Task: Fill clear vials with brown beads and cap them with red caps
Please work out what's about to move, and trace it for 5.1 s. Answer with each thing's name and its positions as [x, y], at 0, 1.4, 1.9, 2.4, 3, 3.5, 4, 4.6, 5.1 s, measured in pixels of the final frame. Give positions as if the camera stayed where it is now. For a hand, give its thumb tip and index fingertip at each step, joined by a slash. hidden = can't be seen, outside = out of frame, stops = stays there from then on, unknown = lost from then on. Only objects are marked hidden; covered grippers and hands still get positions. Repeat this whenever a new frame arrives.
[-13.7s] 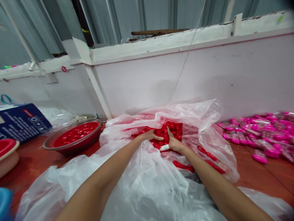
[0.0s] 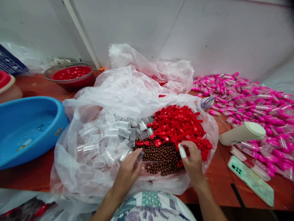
clear plastic vial: [140, 157] [147, 157] [159, 156] [160, 155] [154, 155] [155, 156] [155, 159] [158, 160] [157, 162]
red plastic cap: hidden hidden hidden hidden hidden [169, 146] [165, 149] [163, 151] [160, 153]
left hand: [141, 162]/[143, 149] [146, 157]/[147, 151] [158, 157]/[158, 152] [159, 158]/[156, 152] [155, 160]/[155, 153] [155, 160]/[156, 152] [155, 160]/[157, 154] [157, 162]/[159, 155] [157, 163]/[159, 155]
right hand: [183, 150]/[179, 145] [185, 154]/[183, 150] [187, 154]/[184, 150] [186, 154]/[181, 148] [169, 149]/[166, 140] [171, 151]/[169, 143] [168, 153]/[165, 145] [169, 153]/[165, 146] [162, 162]/[159, 151]

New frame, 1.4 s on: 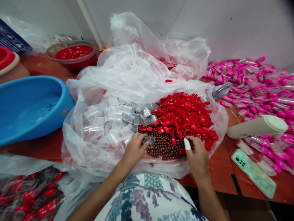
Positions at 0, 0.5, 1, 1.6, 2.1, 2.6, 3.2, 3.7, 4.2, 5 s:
clear plastic vial: [148, 142] [161, 142] [162, 141] [156, 140] [157, 142] [157, 144] [159, 145] [158, 147] [156, 150] [148, 150]
red plastic cap: hidden hidden hidden hidden [172, 134] [168, 135] [166, 137] [162, 139] [157, 142] [150, 140]
left hand: [148, 142]/[149, 136] [159, 143]/[160, 138] [161, 144]/[158, 138] [157, 145]/[157, 138] [157, 146]/[158, 138] [156, 146]/[159, 140] [158, 147]/[161, 141] [158, 148]/[161, 141] [154, 135]/[165, 141] [148, 138]/[155, 135]
right hand: [188, 142]/[186, 138] [190, 143]/[187, 139] [189, 142]/[185, 136] [172, 137]/[169, 128] [173, 138]/[172, 130] [171, 140]/[168, 133] [171, 140]/[168, 133] [164, 148]/[161, 137] [156, 156]/[157, 140] [170, 146]/[162, 142]

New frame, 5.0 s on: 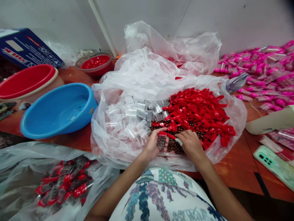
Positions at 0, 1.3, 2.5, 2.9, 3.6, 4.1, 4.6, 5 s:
clear plastic vial: [161, 142] [167, 148] [167, 152] [155, 153] [155, 153] hidden hidden hidden
red plastic cap: [163, 133] hidden [167, 145] [156, 146] stops
clear plastic vial: hidden hidden hidden hidden [157, 129] [173, 137] [185, 138] [180, 135]
left hand: [161, 130]/[168, 128] [166, 134]/[174, 139] [166, 139]/[171, 142] [146, 133]/[145, 127] [165, 133]/[161, 131] [173, 134]/[172, 132] [183, 136]/[181, 135] [177, 137]/[175, 135]
right hand: [182, 139]/[174, 136] [173, 144]/[167, 132] [168, 154]/[167, 139] [158, 160]/[157, 143] [189, 130]/[185, 121] [202, 142]/[194, 131] [207, 141]/[199, 130] [199, 136]/[194, 129]

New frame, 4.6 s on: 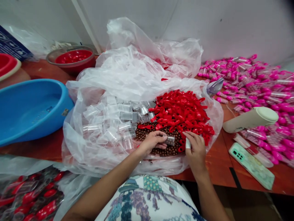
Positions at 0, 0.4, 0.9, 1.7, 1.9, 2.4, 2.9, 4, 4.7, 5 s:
clear plastic vial: [170, 141] [165, 138] [156, 139] [150, 141] [149, 142] [155, 145] [154, 146] [152, 152] [150, 153] [151, 154]
red plastic cap: hidden hidden hidden [153, 133] [156, 137] [160, 142] [160, 143] [153, 144] stops
left hand: [168, 138]/[166, 137] [162, 139]/[160, 138] [154, 144]/[155, 134] [150, 142]/[150, 130] [152, 144]/[153, 132] [156, 147]/[157, 136] [156, 147]/[160, 138] [151, 138]/[158, 136] stops
right hand: [190, 142]/[183, 132] [183, 138]/[178, 131] [168, 133]/[166, 131] [166, 137]/[161, 130] [165, 144]/[156, 134] [167, 148]/[159, 134] [170, 151]/[157, 138] [156, 158]/[155, 140] [162, 141]/[159, 136] [156, 146]/[150, 143]

